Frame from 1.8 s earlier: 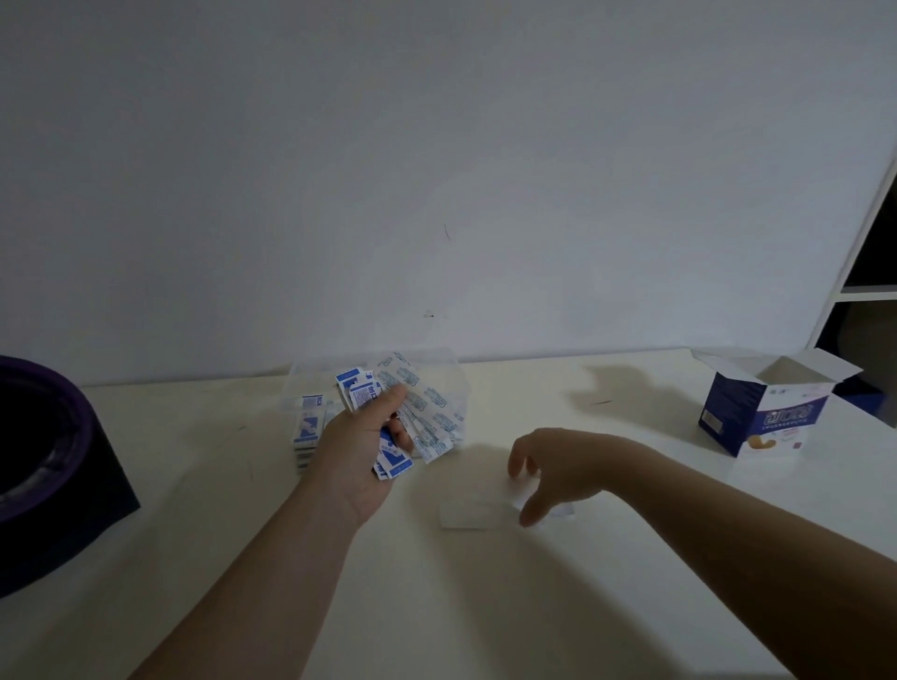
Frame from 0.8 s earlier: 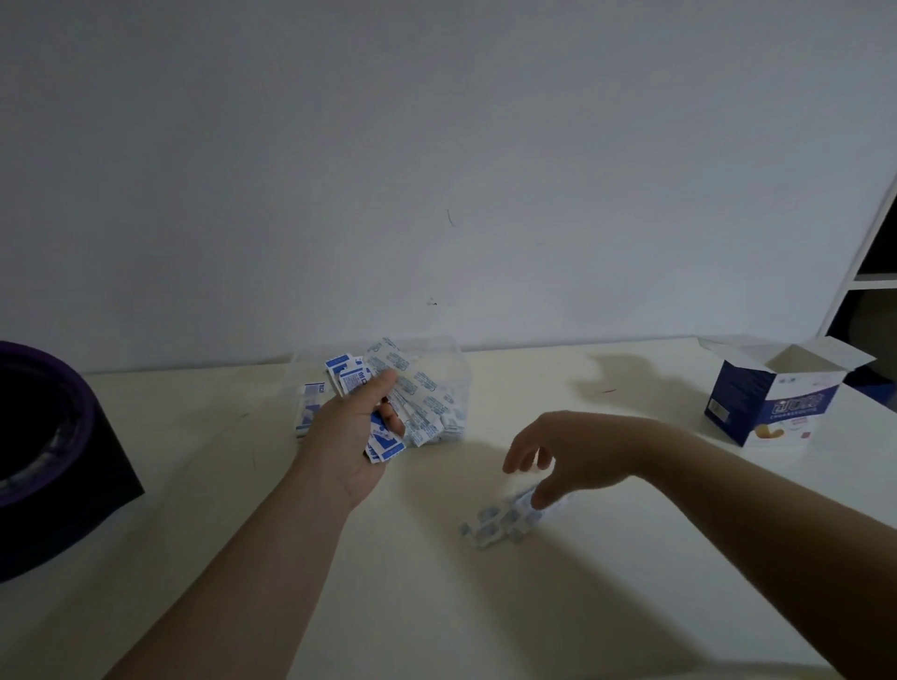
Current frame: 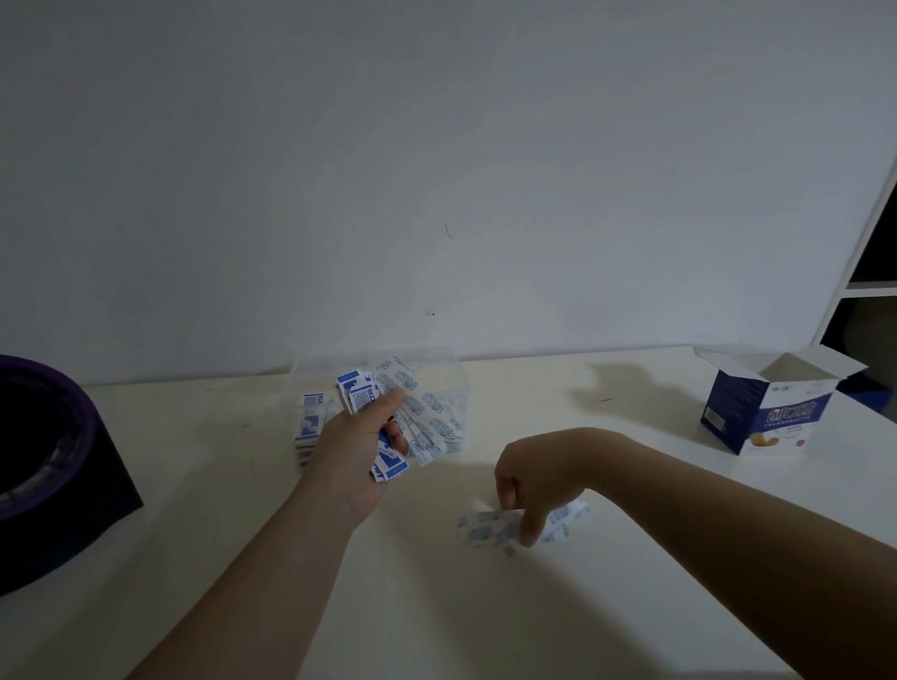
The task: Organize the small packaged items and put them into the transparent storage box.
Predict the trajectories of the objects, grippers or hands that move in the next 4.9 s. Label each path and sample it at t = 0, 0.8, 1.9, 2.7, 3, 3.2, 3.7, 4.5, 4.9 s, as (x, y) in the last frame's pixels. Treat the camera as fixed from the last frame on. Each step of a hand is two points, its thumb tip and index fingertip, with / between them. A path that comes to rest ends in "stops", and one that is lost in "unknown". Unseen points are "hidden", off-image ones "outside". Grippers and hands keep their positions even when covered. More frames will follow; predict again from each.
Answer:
bunch of blue and white bandage packets: (376, 418) (426, 431) (444, 444) (307, 351) (300, 351) (296, 349) (301, 350) (342, 309) (299, 294)
pale translucent bandage strips: (520, 526) (485, 434) (483, 445) (396, 377) (389, 399) (390, 403) hidden hidden hidden
left hand: (403, 392)/(389, 415) (457, 432)/(446, 457) (476, 443)/(470, 451) (319, 320)/(328, 314) (313, 320)/(320, 312) (310, 318)/(317, 309) (315, 321)/(323, 312) (376, 321)/(385, 315) (331, 314)/(328, 310)
right hand: (514, 541)/(507, 503) (483, 435)/(476, 441) (488, 446)/(484, 464) (414, 383)/(416, 388) (397, 395)/(407, 388) (396, 397)/(407, 389) (383, 357)/(379, 348) (335, 326)/(333, 224) (303, 294)/(300, 298)

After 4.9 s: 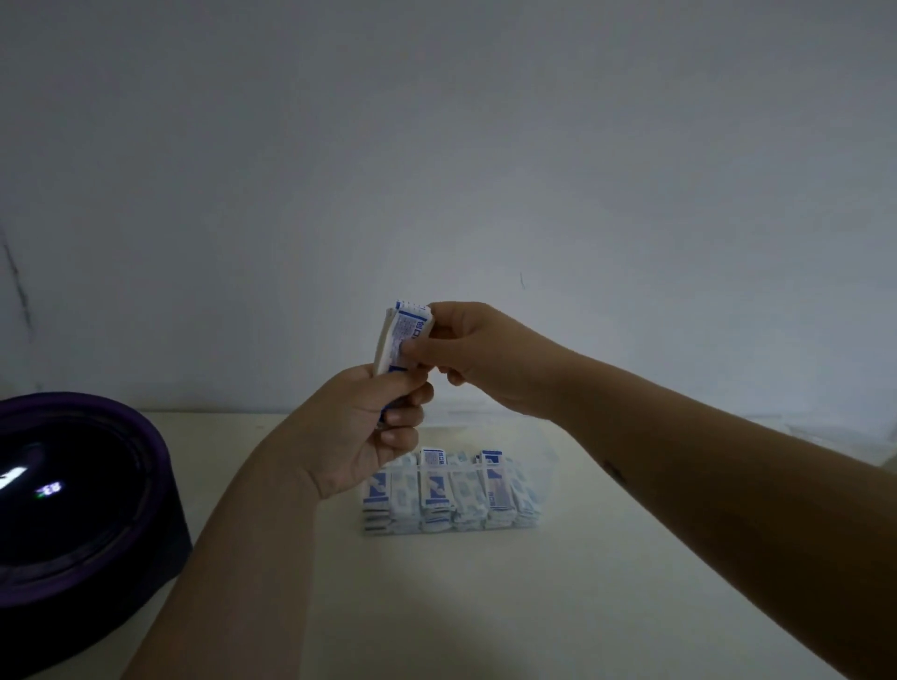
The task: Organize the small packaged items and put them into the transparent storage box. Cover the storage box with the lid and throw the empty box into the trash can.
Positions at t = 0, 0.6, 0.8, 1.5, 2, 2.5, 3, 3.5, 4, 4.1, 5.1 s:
bunch of blue and white bandage packets: (401, 351) (421, 412) (401, 438) (382, 457) hidden hidden hidden hidden hidden hidden hidden
transparent lidded storage box: (454, 484) (454, 484) (454, 484) (454, 484) (454, 484) (452, 481) (453, 495) (468, 486) (464, 480) (466, 481) (468, 410)
left hand: (433, 376)/(431, 370) (376, 411)/(381, 390) (370, 438)/(382, 413) (362, 434)/(375, 410) (362, 435)/(374, 412) (347, 445)/(370, 428) (348, 456)/(363, 428) (371, 453)/(377, 424) (428, 417)/(422, 395) (428, 420)/(423, 397) (455, 364)/(449, 365)
right hand: (405, 350)/(398, 353) (424, 409)/(423, 410) (401, 441)/(402, 440) (382, 451)/(394, 459) (412, 393)/(407, 395) (505, 394)/(506, 422) (513, 404)/(515, 392) (523, 418)/(511, 384) (487, 526)/(477, 420) (472, 523)/(458, 430) (489, 408)/(480, 383)

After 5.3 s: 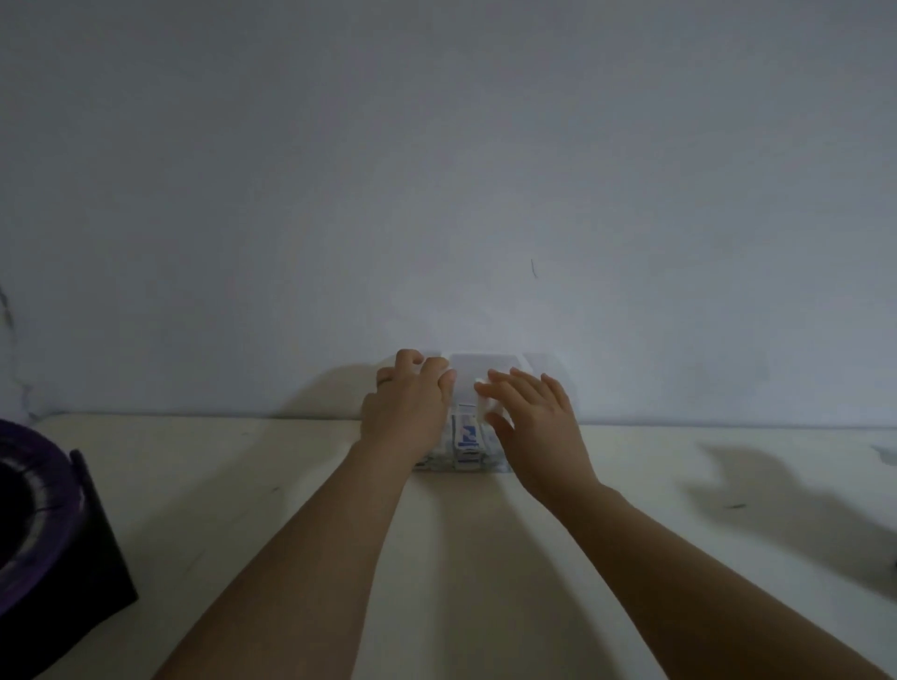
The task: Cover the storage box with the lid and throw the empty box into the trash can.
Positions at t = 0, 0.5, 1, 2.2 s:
blue and white cardboard box: outside outside (870, 512) outside
left hand: (448, 369)/(444, 365) (653, 477)/(655, 463) (726, 595)/(713, 567) outside
right hand: (490, 418)/(478, 388) (840, 442)/(826, 409) outside outside

